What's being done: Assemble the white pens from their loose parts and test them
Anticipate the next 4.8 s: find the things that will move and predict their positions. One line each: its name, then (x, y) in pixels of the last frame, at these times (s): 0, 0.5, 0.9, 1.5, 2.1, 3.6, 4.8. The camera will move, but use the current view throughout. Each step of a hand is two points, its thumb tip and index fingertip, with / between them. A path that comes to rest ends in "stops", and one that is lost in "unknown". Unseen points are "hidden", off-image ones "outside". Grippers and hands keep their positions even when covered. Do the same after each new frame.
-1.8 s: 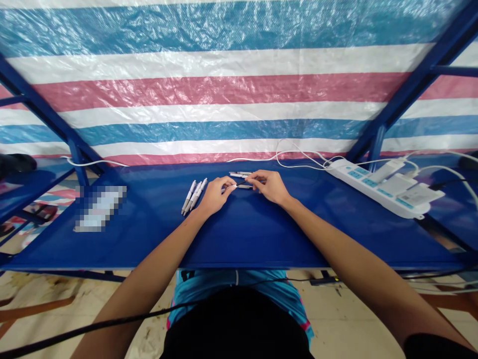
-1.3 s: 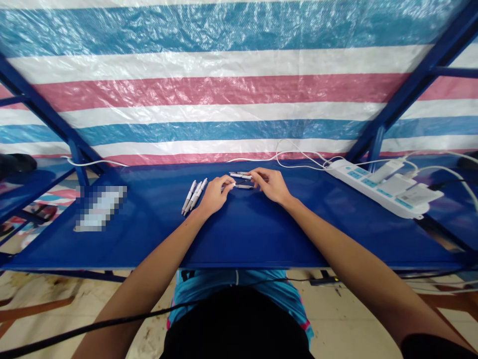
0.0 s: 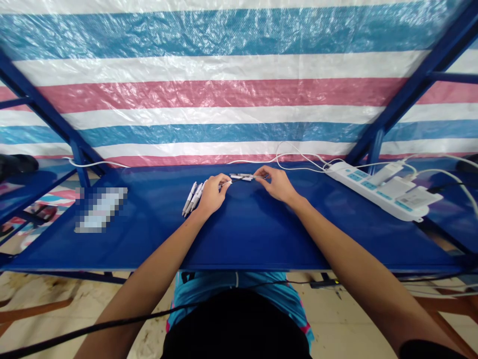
white pen barrel: (223, 183) (223, 184) (224, 185) (224, 185) (226, 188) (232, 192) (229, 189)
grey pen grip with tip: (259, 177) (257, 178) (257, 179) (255, 179) (251, 184) (247, 191) (245, 185)
left hand: (227, 183)/(231, 184) (228, 184)/(231, 184) (228, 184)/(231, 185) (228, 185)/(231, 186) (232, 188)/(235, 188) (236, 192)/(240, 193) (234, 188)/(238, 190)
right hand: (252, 178)/(250, 178) (250, 179)/(249, 179) (250, 179)/(248, 179) (250, 180)/(248, 181) (247, 184)/(244, 186) (241, 193)/(239, 193) (247, 188)/(248, 188)

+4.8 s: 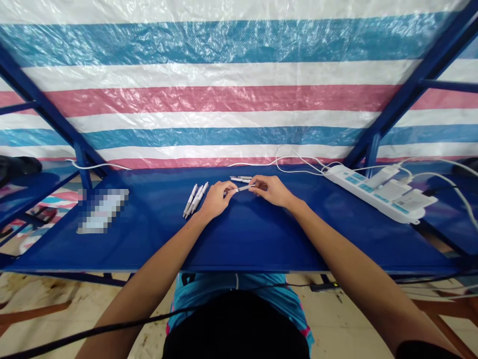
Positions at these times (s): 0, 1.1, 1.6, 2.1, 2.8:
right hand: (247, 190)/(248, 190) (244, 191)/(245, 192) (243, 190)/(248, 197) (244, 189)/(253, 200) (244, 191)/(246, 192)

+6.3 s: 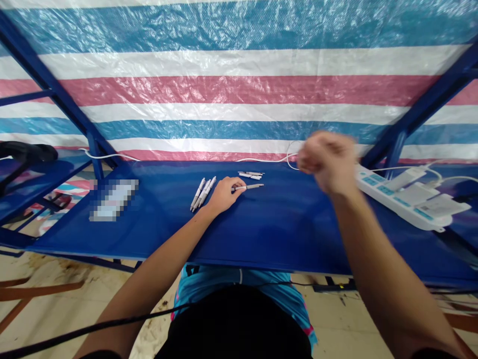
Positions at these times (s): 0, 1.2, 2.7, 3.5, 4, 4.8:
right hand: (293, 148)/(289, 157) (249, 185)/(251, 194) (251, 186)/(260, 199) (251, 190)/(252, 192) (251, 189)/(254, 196) (250, 187)/(254, 195)

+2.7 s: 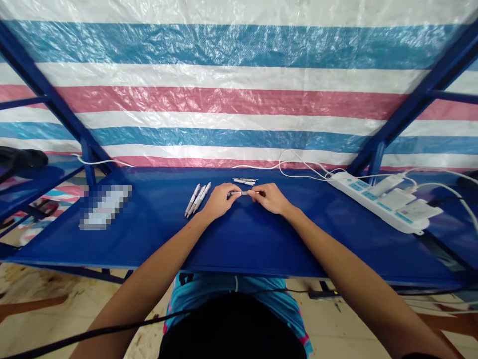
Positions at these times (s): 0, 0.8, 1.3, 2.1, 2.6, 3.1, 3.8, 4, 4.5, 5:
right hand: (245, 191)/(254, 204) (245, 195)/(246, 197) (245, 194)/(249, 201) (245, 193)/(248, 201) (245, 194)/(246, 201) (245, 194)/(254, 205) (245, 194)/(247, 198) (245, 194)/(246, 199) (245, 193)/(246, 199) (247, 193)/(254, 203)

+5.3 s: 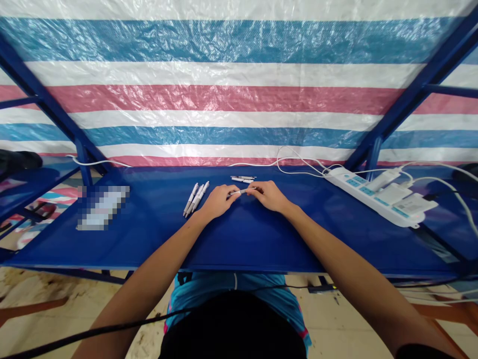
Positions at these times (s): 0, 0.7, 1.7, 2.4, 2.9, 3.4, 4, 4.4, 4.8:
white pen barrel: (234, 192) (233, 192) (233, 191) (232, 192) (232, 191) (228, 181) (222, 182) (204, 186) (203, 187)
grey pen grip with tip: (246, 190) (246, 191) (244, 190) (244, 189) (245, 190) (243, 184) (237, 188) (218, 198) (217, 198)
left hand: (239, 192)/(240, 198) (240, 191)/(235, 201) (237, 191)/(235, 198) (237, 191)/(236, 198) (238, 190)/(239, 195) (231, 182)/(228, 175) (213, 162)/(215, 177) (194, 168)/(195, 182) (194, 171)/(191, 184)

